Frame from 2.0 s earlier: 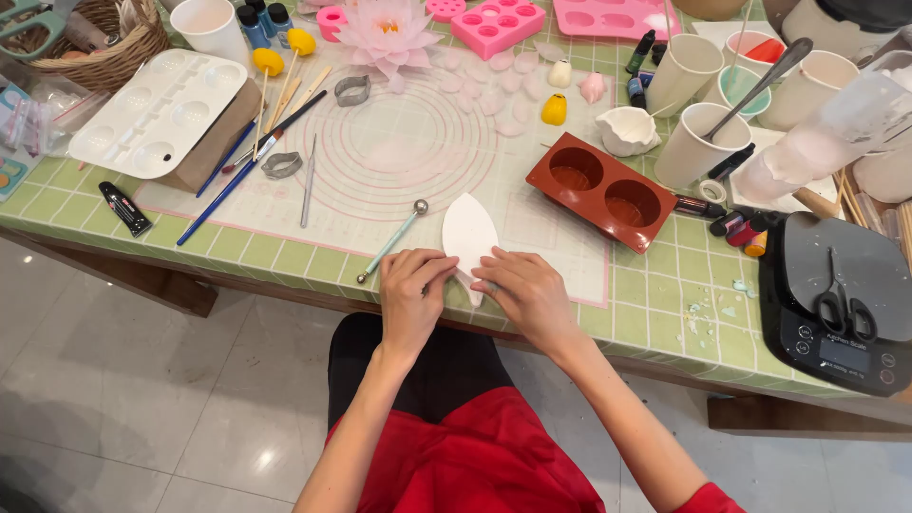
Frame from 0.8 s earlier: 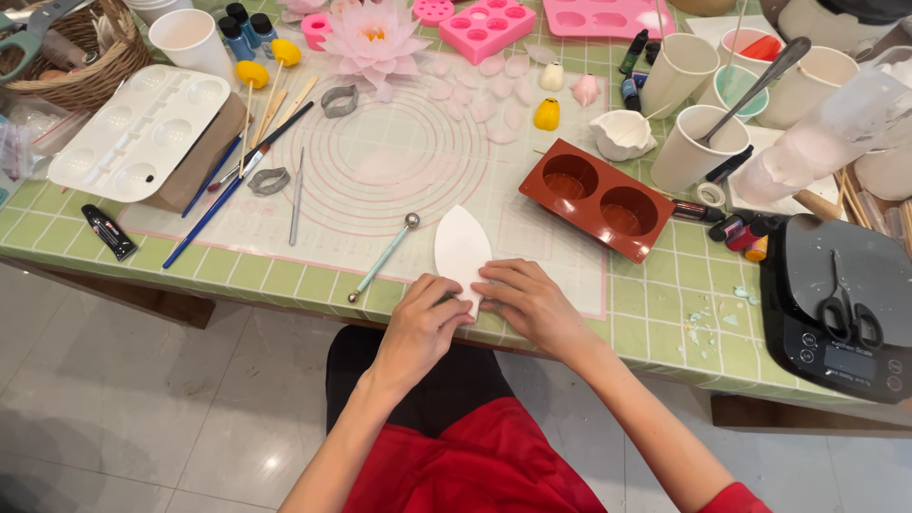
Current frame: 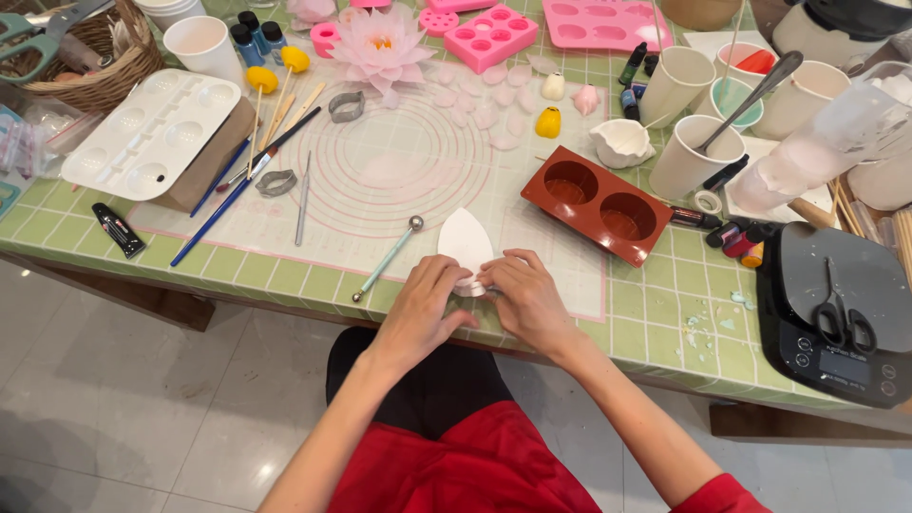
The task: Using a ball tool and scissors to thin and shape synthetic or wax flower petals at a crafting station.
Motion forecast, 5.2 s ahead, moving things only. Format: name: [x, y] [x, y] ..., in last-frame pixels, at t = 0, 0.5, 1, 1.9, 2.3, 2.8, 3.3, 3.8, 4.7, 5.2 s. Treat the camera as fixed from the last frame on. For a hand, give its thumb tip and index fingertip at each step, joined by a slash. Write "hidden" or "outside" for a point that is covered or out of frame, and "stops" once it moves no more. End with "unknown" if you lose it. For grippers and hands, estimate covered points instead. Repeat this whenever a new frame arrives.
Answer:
left hand: [470, 318]/[468, 277] [465, 273]/[461, 269] [463, 274]/[464, 271] [485, 291]/[470, 266] [453, 271]/[455, 269] [462, 287]/[462, 257] [446, 265]/[452, 264] [454, 277]/[457, 254] [441, 266]/[453, 252] [442, 263]/[451, 258]
right hand: [500, 294]/[488, 286] [488, 282]/[480, 261] [494, 279]/[491, 248] [485, 282]/[482, 240] [490, 285]/[476, 245] [501, 273]/[485, 261] [493, 278]/[478, 254] [494, 266]/[481, 257] [492, 267]/[474, 253] [491, 271]/[473, 254]

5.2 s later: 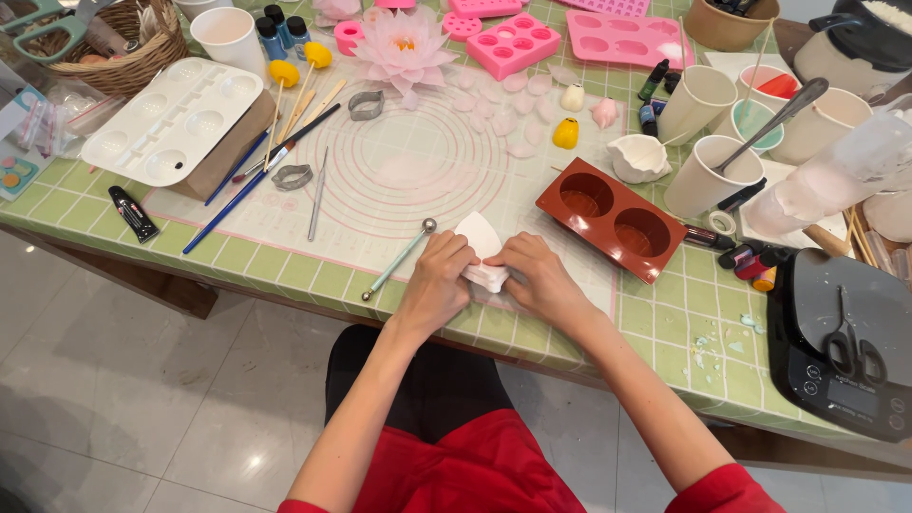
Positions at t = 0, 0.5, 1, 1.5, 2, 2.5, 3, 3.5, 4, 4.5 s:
left hand: [461, 269]/[471, 265] [467, 275]/[471, 270] [471, 276]/[468, 276] [489, 271]/[478, 267] [474, 269]/[478, 264] [486, 297]/[476, 260] [467, 260]/[459, 238] [469, 263]/[464, 233] [471, 270]/[481, 245] [495, 282]/[480, 276]
right hand: [509, 281]/[492, 263] [511, 281]/[491, 264] [504, 284]/[495, 268] [501, 277]/[496, 265] [490, 294]/[493, 238] [487, 282]/[490, 261] [489, 281]/[494, 251] [496, 266]/[496, 248] [503, 265]/[494, 252] [504, 288]/[493, 266]

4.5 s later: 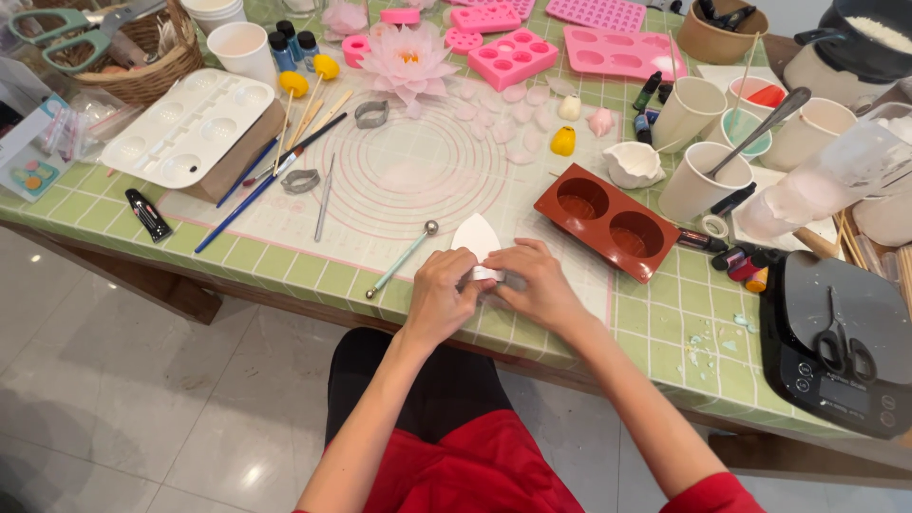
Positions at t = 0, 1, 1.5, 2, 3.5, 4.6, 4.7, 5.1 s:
white leaf-shaped silicone veiner mold: [477, 248] [481, 270] [479, 267] [481, 255] stops
thin translucent pink petal: hidden [484, 279] [481, 280] [546, 269] [559, 297] [565, 298] [564, 298] [556, 289]
mint-handled metal ball tool: [400, 259] [400, 259] [400, 259] [400, 259] [530, 298] [542, 322] [542, 321] [526, 291]
left hand: [490, 279]/[476, 274] [464, 221]/[462, 241] [463, 226]/[461, 245] [524, 276]/[525, 275] [522, 306]/[514, 296] [517, 342]/[532, 325] [521, 338]/[529, 323] [514, 299]/[511, 297]
right hand: [500, 287]/[489, 265] [496, 307]/[495, 285] [493, 297]/[493, 288] [581, 262]/[568, 261] [622, 242]/[523, 225] stops

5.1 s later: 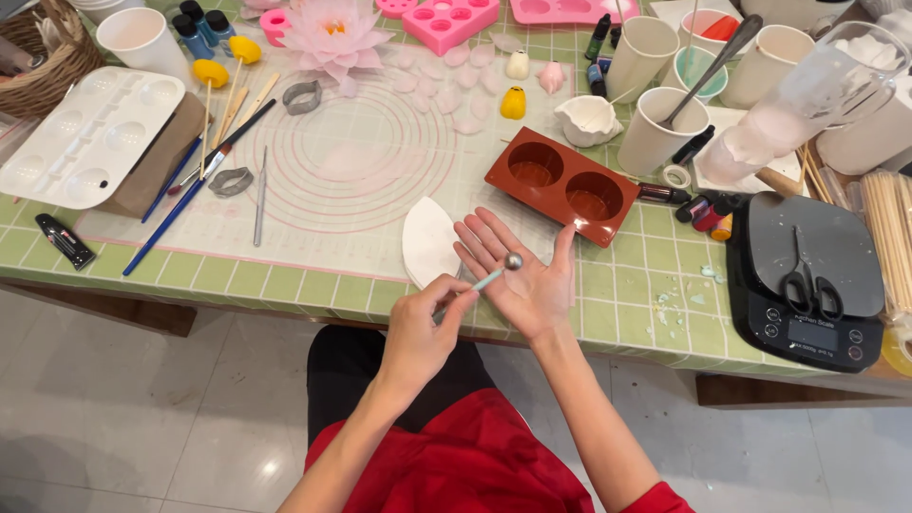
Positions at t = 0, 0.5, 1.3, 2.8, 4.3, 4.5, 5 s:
mint-handled metal ball tool: [482, 284] [482, 299] [474, 294] [481, 286] [483, 304] [482, 300] [496, 303]
left hand: [471, 294]/[468, 291] [472, 311]/[469, 308] [464, 303]/[463, 301] [472, 293]/[467, 294] [477, 312]/[465, 319] [477, 308]/[465, 314] [496, 308]/[485, 310]
right hand: [584, 221]/[479, 212] [591, 223]/[486, 207] [591, 226]/[489, 208] [578, 225]/[487, 210] [598, 232]/[509, 200] [600, 230]/[507, 202] [594, 229]/[499, 204]

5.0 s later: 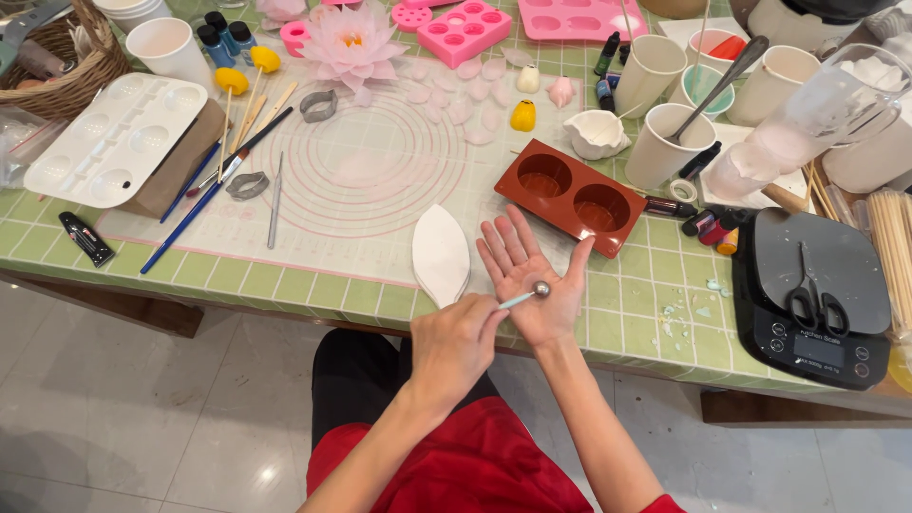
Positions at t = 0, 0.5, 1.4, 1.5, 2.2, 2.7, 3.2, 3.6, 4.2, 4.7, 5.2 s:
thin translucent pink petal: [536, 288] [538, 286] [496, 284] [487, 278] [481, 286] [478, 298] [474, 297] [472, 292] [472, 287] [489, 282] [514, 277]
mint-handled metal ball tool: [506, 305] [414, 253] [373, 256] stops
left hand: [505, 310]/[494, 312] [413, 258]/[405, 260] [492, 271]/[482, 268] [477, 267]/[468, 266] [466, 272]/[468, 266] [474, 289]/[481, 287] [468, 288]/[471, 284] [464, 279]/[470, 273] [465, 277]/[466, 272] [481, 278]/[486, 271] [498, 272]/[503, 260]
right hand: [601, 236]/[509, 210] [604, 236]/[518, 204] [540, 245]/[498, 237] [515, 270]/[503, 251] [498, 286]/[485, 277] [488, 301]/[477, 293] [487, 302]/[479, 290] [485, 298]/[478, 287] [489, 295]/[479, 282] [503, 289]/[497, 271] [758, 295]/[782, 284]

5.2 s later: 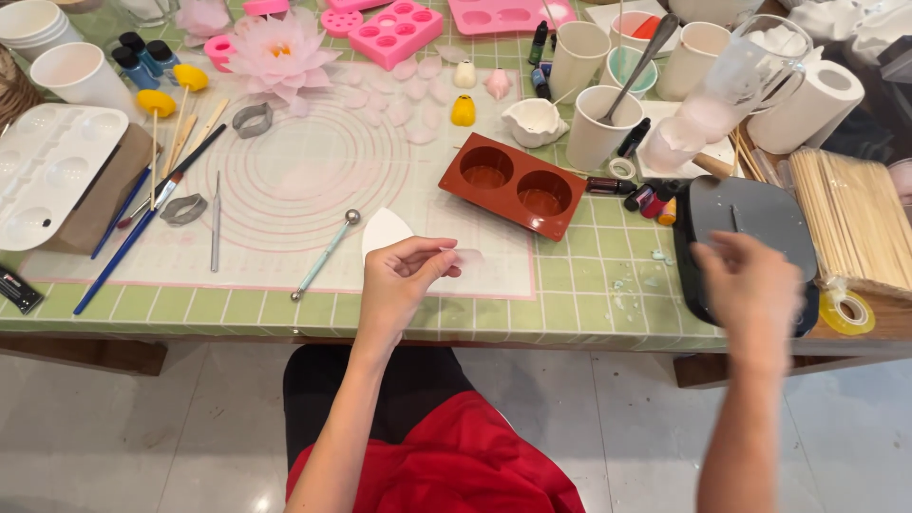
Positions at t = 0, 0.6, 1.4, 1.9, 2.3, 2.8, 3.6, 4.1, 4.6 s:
thin translucent pink petal: [467, 259] [470, 258] [486, 280] [473, 249] [474, 250] [474, 249] [479, 256] [480, 267] [476, 264]
small black scissors: [737, 231] [749, 249] [529, 250] [488, 303] [489, 296] [486, 297] [579, 286] [732, 251] [726, 255]
left hand: [451, 257]/[456, 245] [455, 257]/[453, 246] [478, 275]/[469, 248] [465, 250]/[461, 243] [476, 254]/[462, 235] [476, 253]/[461, 232] [475, 257]/[470, 242] [477, 263]/[482, 255] [477, 252]/[481, 256]
right hand: [698, 252]/[719, 239] [754, 263]/[758, 260] [497, 269]/[499, 266] [471, 329]/[481, 328] [473, 320]/[480, 324] [475, 318]/[471, 320] [566, 282]/[567, 284] [724, 276]/[768, 264] [530, 257]/[515, 258]

